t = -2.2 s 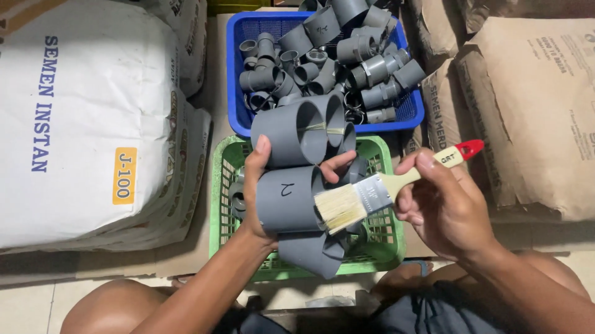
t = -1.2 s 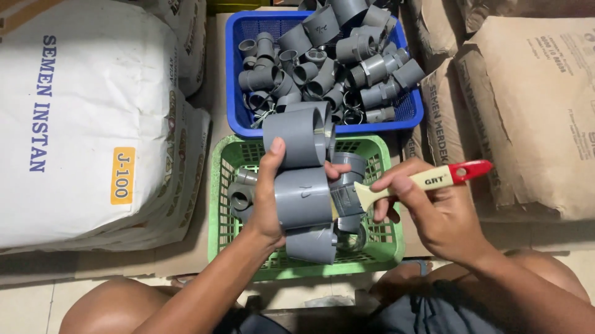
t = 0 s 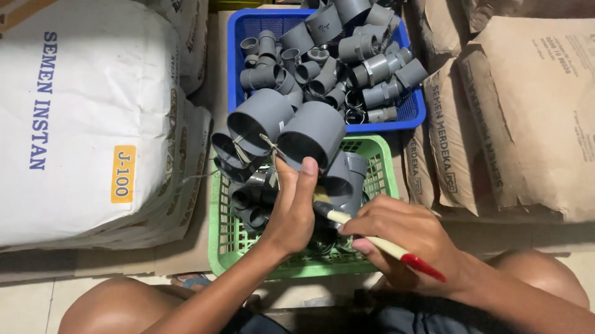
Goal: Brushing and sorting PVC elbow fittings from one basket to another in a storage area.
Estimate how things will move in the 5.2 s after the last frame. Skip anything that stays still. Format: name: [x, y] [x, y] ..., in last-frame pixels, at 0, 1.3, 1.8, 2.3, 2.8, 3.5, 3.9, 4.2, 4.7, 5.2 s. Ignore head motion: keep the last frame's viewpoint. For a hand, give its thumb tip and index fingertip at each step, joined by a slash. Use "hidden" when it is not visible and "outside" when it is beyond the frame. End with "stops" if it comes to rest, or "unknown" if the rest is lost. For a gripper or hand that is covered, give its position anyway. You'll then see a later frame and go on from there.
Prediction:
paintbrush with red-tipped cream handle: [367, 234] [342, 240] [365, 252] [405, 259] [445, 209] [376, 246] [362, 274] [383, 245] [385, 268] [436, 224]
tied bundle of gray PVC fittings: [281, 158] [272, 149] [283, 159] [296, 166] [285, 164] [288, 171] [293, 167] [299, 174] [286, 161] [308, 186]
left hand: [308, 160]/[300, 141] [297, 146]/[266, 116] [302, 151]/[282, 121] [276, 127]/[275, 126] [246, 120]/[298, 153] [257, 133]/[310, 158] [266, 136]/[317, 161] [271, 137]/[322, 159] [247, 129]/[306, 143] [286, 150]/[344, 166]
right hand: [356, 240]/[343, 232] [329, 252]/[330, 237] [362, 267]/[354, 268] [402, 291]/[388, 263] [452, 211]/[419, 214] [377, 249]/[346, 256] [349, 291]/[342, 272] [385, 252]/[357, 258] [380, 298]/[367, 268] [446, 234]/[406, 229]

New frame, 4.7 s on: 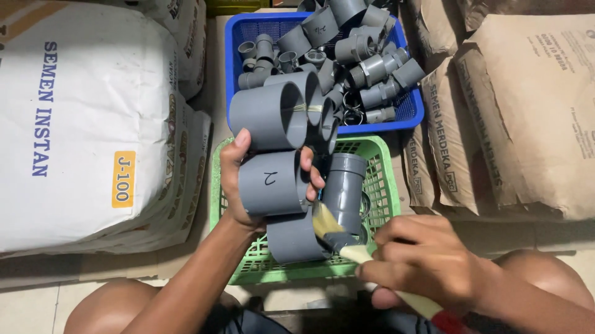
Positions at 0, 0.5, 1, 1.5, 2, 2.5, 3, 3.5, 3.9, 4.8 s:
paintbrush with red-tipped cream handle: [381, 271] [431, 227] [399, 220] [439, 228] [435, 198] [458, 225] [464, 164] [455, 166] [466, 131] [376, 136]
tied bundle of gray PVC fittings: [284, 165] [305, 189] [310, 189] [311, 176] [332, 188] [330, 184] [305, 181] [309, 183] [318, 188] [337, 188]
left hand: [245, 134]/[303, 146] [282, 154]/[340, 169] [298, 160]/[333, 176] [295, 166]/[342, 173] [320, 191]/[345, 179] [317, 183]/[344, 178] [259, 160]/[327, 161] [286, 165]/[335, 172] [301, 177]/[341, 182] [306, 166]/[314, 180]
right hand: [376, 301]/[363, 271] [441, 236]/[402, 232] [400, 219]/[370, 229] [444, 239]/[411, 228] [445, 200]/[404, 205] [447, 243]/[425, 214] [475, 156]/[448, 169] [468, 156]/[438, 169] [461, 141]/[452, 126] [368, 174]/[363, 129]

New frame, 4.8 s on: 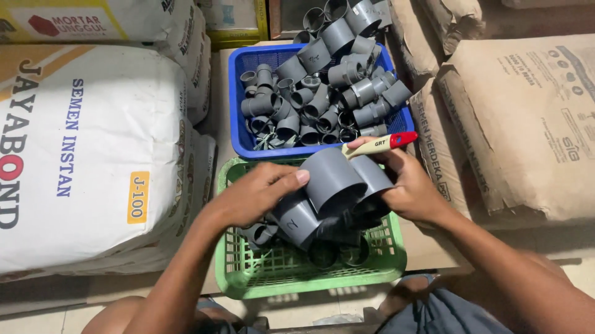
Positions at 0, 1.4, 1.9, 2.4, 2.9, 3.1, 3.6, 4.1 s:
paintbrush with red-tipped cream handle: [363, 149] [286, 150] [288, 147] [274, 147] [256, 144] [259, 141] [273, 146] [265, 140]
tied bundle of gray PVC fittings: [330, 197] [348, 193] [343, 195] [354, 186] [364, 176] [376, 170] [377, 174] [380, 165]
left hand: [300, 177]/[310, 191] [272, 135]/[261, 135] [299, 139]/[308, 159] [275, 135]/[293, 155] [248, 133]/[267, 141] [250, 131]/[267, 138] [271, 137]/[282, 142] [260, 132]/[273, 137]
right hand: [358, 183]/[351, 143] [360, 166]/[354, 150] [352, 184]/[348, 154] [374, 165]/[368, 138] [405, 146]/[401, 121] [415, 134]/[406, 119] [411, 138]/[402, 118] [419, 127]/[410, 112]

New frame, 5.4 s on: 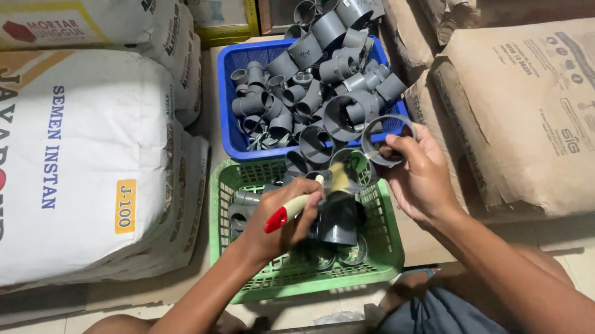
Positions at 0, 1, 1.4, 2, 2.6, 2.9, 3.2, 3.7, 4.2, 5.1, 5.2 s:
paintbrush with red-tipped cream handle: [305, 198] [317, 197] [331, 210] [353, 238] [340, 226] [266, 172] [254, 162] [245, 153] [246, 151] [244, 144] [234, 141]
tied bundle of gray PVC fittings: [349, 153] [349, 150] [348, 152] [335, 177] [331, 183] [328, 198] [327, 196] [335, 186] [351, 173] [366, 165] [362, 173]
left hand: [324, 199]/[326, 196] [330, 204]/[328, 196] [334, 209]/[333, 204] [359, 244]/[354, 243] [348, 228]/[341, 234] [271, 162]/[287, 182] [258, 151]/[273, 171] [247, 140]/[265, 157] [258, 144]/[269, 159] [248, 135]/[267, 150] [232, 131]/[257, 146]
right hand: [385, 137]/[397, 131] [371, 155]/[389, 138] [365, 160]/[384, 140] [355, 169]/[365, 156] [346, 174]/[357, 162] [337, 209]/[342, 173] [348, 204]/[355, 172] [359, 193]/[367, 159] [385, 163]/[395, 136] [428, 119]/[420, 131] [408, 122]/[402, 131]

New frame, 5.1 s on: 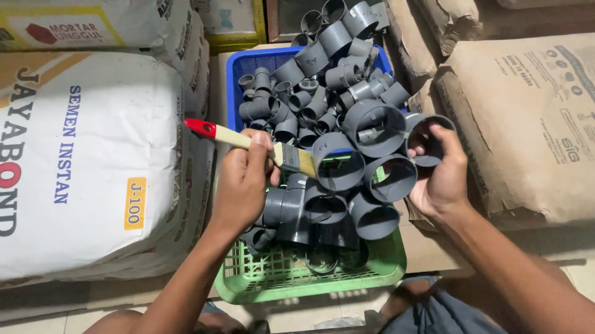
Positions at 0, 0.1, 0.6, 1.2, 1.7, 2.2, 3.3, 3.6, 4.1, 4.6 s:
paintbrush with red-tipped cream handle: [254, 146] [244, 143] [299, 175] [294, 174] [300, 169] [271, 158] [274, 154] [269, 151] [248, 138] [253, 137]
tied bundle of gray PVC fittings: [370, 169] [366, 176] [357, 163] [355, 164] [341, 181] [346, 178] [346, 186] [346, 181] [349, 181] [353, 184]
left hand: [258, 137]/[275, 152] [243, 133]/[266, 148] [312, 176]/[314, 171] [308, 173]/[294, 169] [317, 175]/[317, 173] [284, 153]/[279, 159] [286, 152]/[285, 151] [274, 144]/[288, 151] [258, 131]/[267, 137] [245, 126]/[266, 135]
right hand: [431, 125]/[423, 136] [412, 128]/[406, 136] [384, 142]/[396, 133] [377, 151]/[391, 139] [355, 170]/[368, 150] [366, 168]/[376, 145] [375, 171]/[378, 144] [372, 171]/[375, 140] [388, 157]/[388, 133] [402, 149]/[395, 132]

